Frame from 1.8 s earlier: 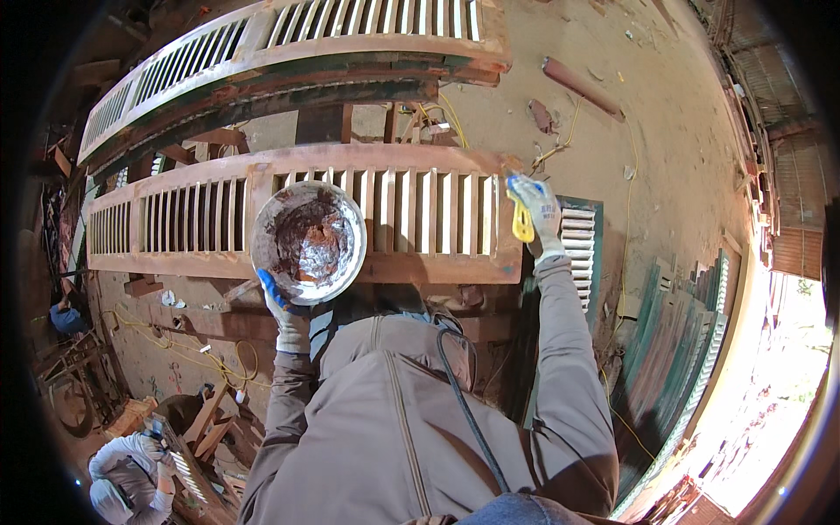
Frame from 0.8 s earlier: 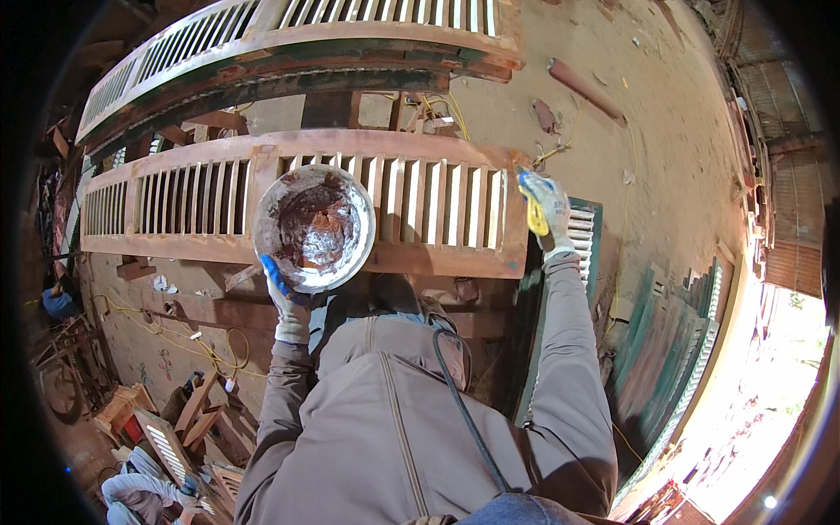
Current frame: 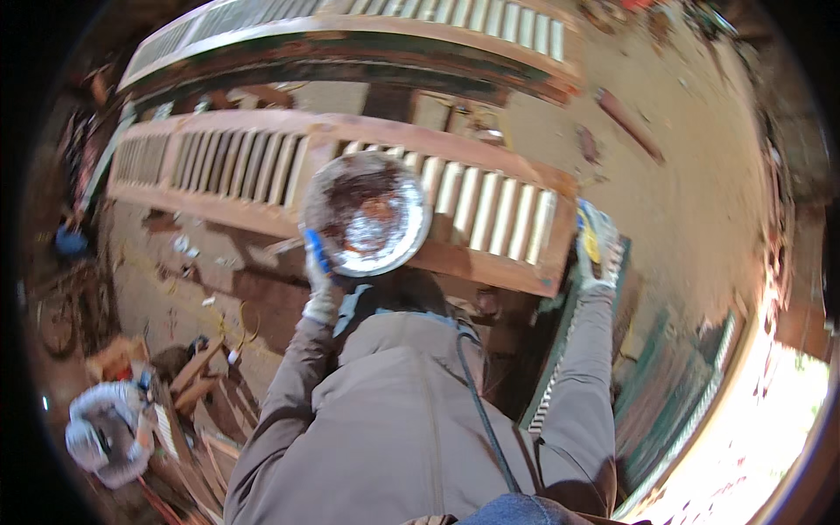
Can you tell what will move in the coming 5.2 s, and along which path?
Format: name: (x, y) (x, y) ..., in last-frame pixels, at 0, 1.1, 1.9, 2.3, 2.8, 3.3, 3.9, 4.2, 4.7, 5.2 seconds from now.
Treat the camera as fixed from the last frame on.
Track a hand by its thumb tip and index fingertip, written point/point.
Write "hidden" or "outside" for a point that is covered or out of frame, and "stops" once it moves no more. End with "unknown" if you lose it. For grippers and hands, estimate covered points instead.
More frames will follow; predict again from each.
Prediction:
metal bowl of brown wood filler: (366, 214) (241, 224) (242, 215) (242, 220) (241, 219) stops
yellow-handled putty knife: (587, 234) (407, 189) (400, 176) (420, 193) (418, 193) (416, 185) (404, 187) (392, 176) (463, 112) (473, 221)
left hand: (311, 231)/(330, 216) (216, 263)/(211, 254) (208, 249)/(210, 236) (212, 255)/(211, 246) (208, 251)/(213, 241) (217, 254)/(210, 245) (207, 248)/(216, 236) stops
right hand: (582, 228)/(582, 209) (401, 175)/(395, 152) (397, 164)/(391, 148) (419, 173)/(419, 161) (421, 176)/(415, 163) (422, 159)/(410, 156) (411, 171)/(395, 162) (406, 165)/(398, 165) (448, 128)/(446, 122) (456, 213)/(459, 194)

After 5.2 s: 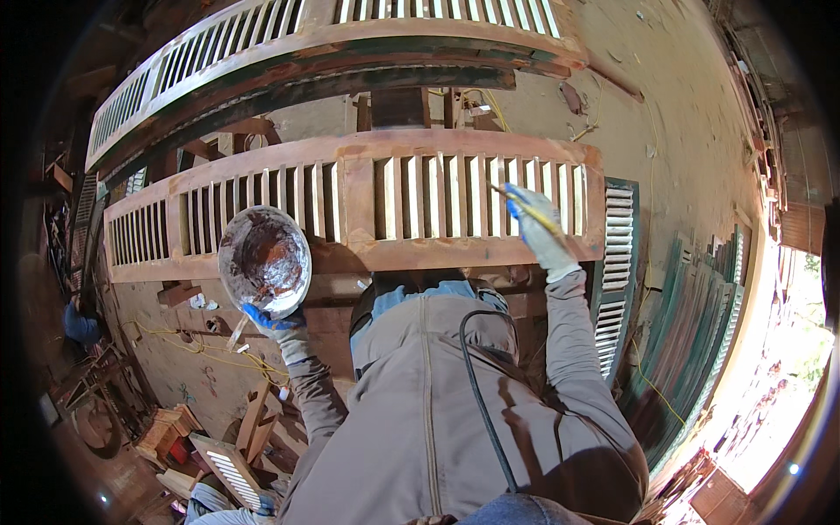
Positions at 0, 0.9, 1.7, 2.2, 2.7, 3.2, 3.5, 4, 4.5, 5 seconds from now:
metal bowl of brown wood filler: (265, 262) (282, 256) (393, 159) (411, 131) (480, 144) (466, 143) (459, 139) (454, 133) (455, 129) (443, 112)
yellow-handled putty knife: (528, 210) (571, 287) (585, 321) (538, 330) (565, 303) (587, 268) (555, 260) (556, 286) (544, 319) (491, 278)
left hand: (244, 310)/(247, 289) (259, 303)/(257, 283) (352, 185)/(354, 162) (377, 144)/(387, 147) (448, 155)/(452, 148) (434, 154)/(437, 152) (428, 153)/(432, 152) (429, 151)/(430, 150) (408, 161)/(405, 156) (402, 120)/(396, 123)
right hand: (510, 206)/(507, 187) (561, 278)/(564, 261) (583, 316)/(587, 305) (541, 321)/(543, 313) (570, 291)/(569, 288) (582, 259)/(584, 261) (553, 263)/(566, 264) (565, 275)/(576, 275) (553, 313)/(550, 300) (504, 285)/(506, 260)

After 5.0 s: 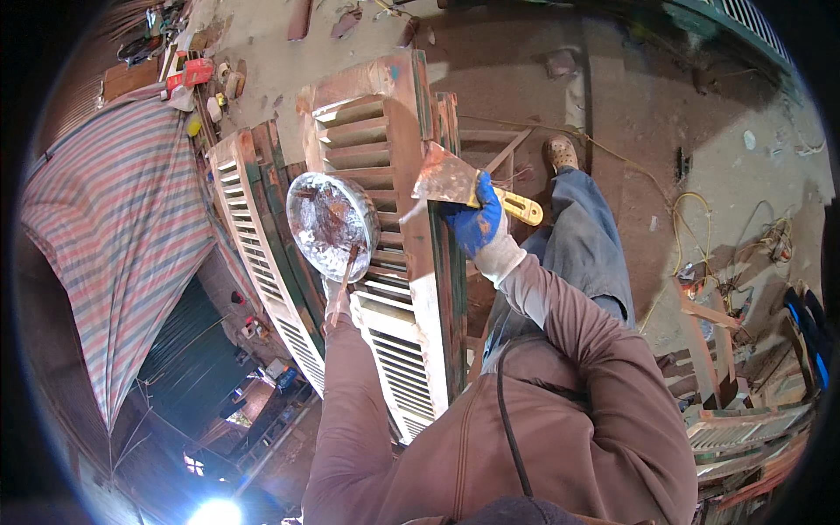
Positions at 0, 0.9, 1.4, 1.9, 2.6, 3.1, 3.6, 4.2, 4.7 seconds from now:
metal bowl of brown wood filler: (332, 227) (327, 227) (322, 240) (319, 250) (314, 253) (316, 256) (317, 258) (315, 267) (327, 258)
yellow-handled putty knife: (475, 190) (479, 117) (472, 159) (495, 136) (476, 118) (442, 142) (474, 112) (476, 142) (526, 179)
left hand: (337, 268)/(347, 263) (347, 277)/(349, 275) (348, 286)/(347, 284) (346, 290)/(342, 289) (343, 286)/(337, 291) (356, 307)/(346, 298) (356, 311)/(346, 300) (353, 315)/(345, 302) (361, 315)/(355, 302)
right hand: (484, 174)/(456, 166) (458, 108)/(458, 88) (460, 140)/(458, 118) (469, 121)/(467, 99) (455, 110)/(452, 89) (443, 133)/(438, 103) (455, 105)/(451, 80) (459, 133)/(456, 108) (505, 170)/(500, 145)

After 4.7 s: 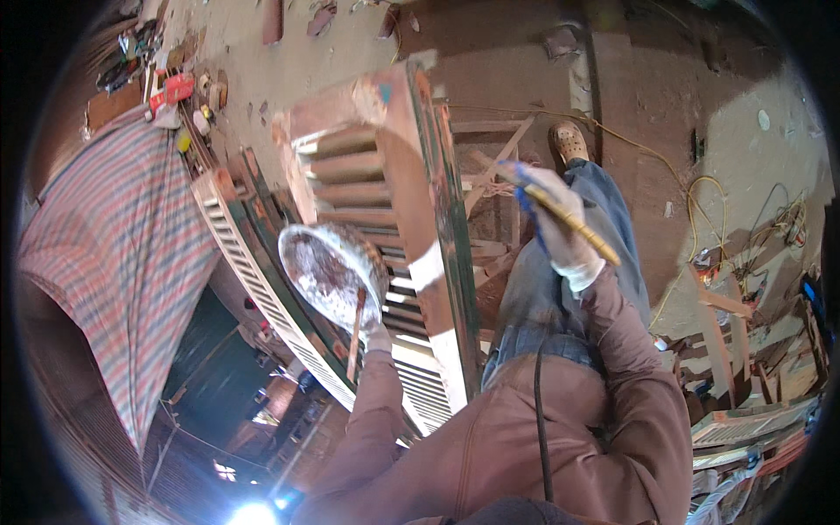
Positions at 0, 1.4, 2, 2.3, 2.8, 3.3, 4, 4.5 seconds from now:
metal bowl of brown wood filler: (332, 276) (523, 392) (584, 401) (574, 395) (539, 415) (504, 421) (383, 388) (384, 383)
yellow-handled putty knife: (551, 207) (559, 480) (544, 441) (585, 442) (578, 442) (565, 443) (523, 403) (482, 355)
left hand: (373, 332)/(366, 318) (514, 420)/(514, 403) (559, 433)/(549, 412) (558, 424)/(557, 411) (522, 434)/(528, 425) (495, 440)/(497, 433) (404, 413)/(399, 395) (399, 422)/(384, 407)
right hand: (525, 196)/(518, 166) (547, 473)/(543, 473) (556, 444)/(561, 440) (573, 446)/(575, 439) (567, 443)/(567, 433) (556, 446)/(556, 436) (516, 404)/(517, 394) (471, 350)/(472, 350)

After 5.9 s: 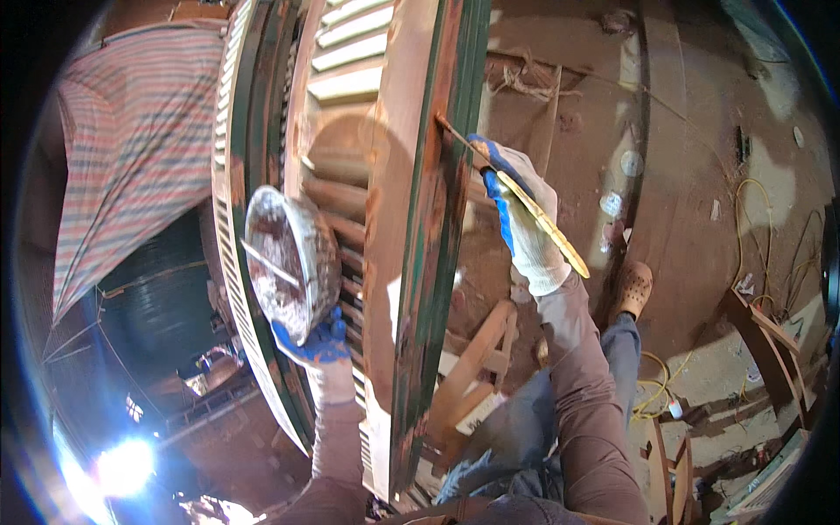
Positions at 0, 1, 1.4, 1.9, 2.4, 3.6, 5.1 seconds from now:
metal bowl of brown wood filler: (291, 265) (323, 376) (331, 403) stops
yellow-handled putty knife: (509, 186) (538, 437) (586, 448) (610, 450) (616, 463) (435, 499) (430, 425)
left hand: (277, 325)/(288, 299) (330, 420)/(335, 403) (348, 442)/(361, 429) (398, 465)/(407, 463) (376, 459)/(387, 459) (368, 446)/(379, 448) (351, 421)/(336, 412)
right hand: (498, 186)/(488, 155) (520, 436)/(526, 414) (567, 454)/(571, 432) (592, 448)/(595, 424) (602, 462)/(607, 439) (424, 494)/(429, 484) (412, 424)/(419, 409)

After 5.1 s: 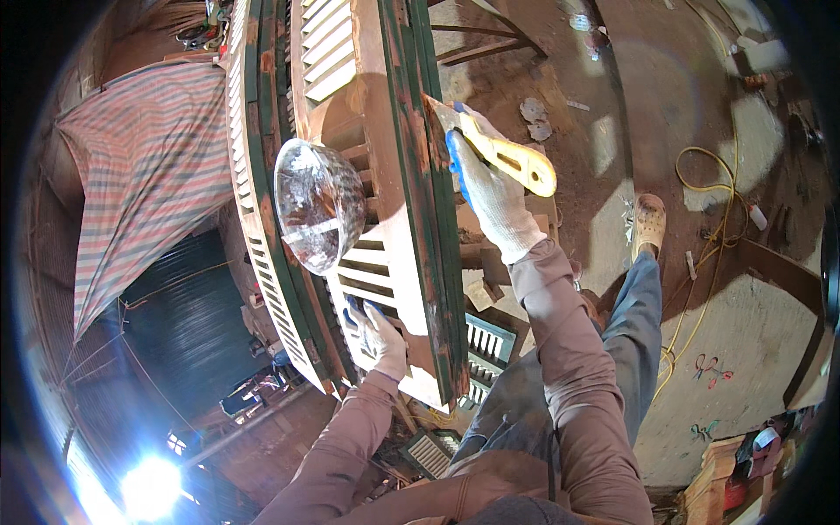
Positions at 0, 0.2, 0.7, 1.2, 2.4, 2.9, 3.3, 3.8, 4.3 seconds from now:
yellow-handled putty knife: (483, 143) (467, 133) (403, 152) (461, 103) (466, 125) (474, 145) (458, 196) (474, 151) (451, 155)
right hand: (453, 144)/(456, 115) (441, 129)/(443, 102) (416, 144)/(412, 111) (446, 105)/(438, 83) (450, 127)/(442, 100) (457, 142)/(455, 115) (449, 180)/(440, 157) (456, 152)/(453, 124) (439, 150)/(432, 124)

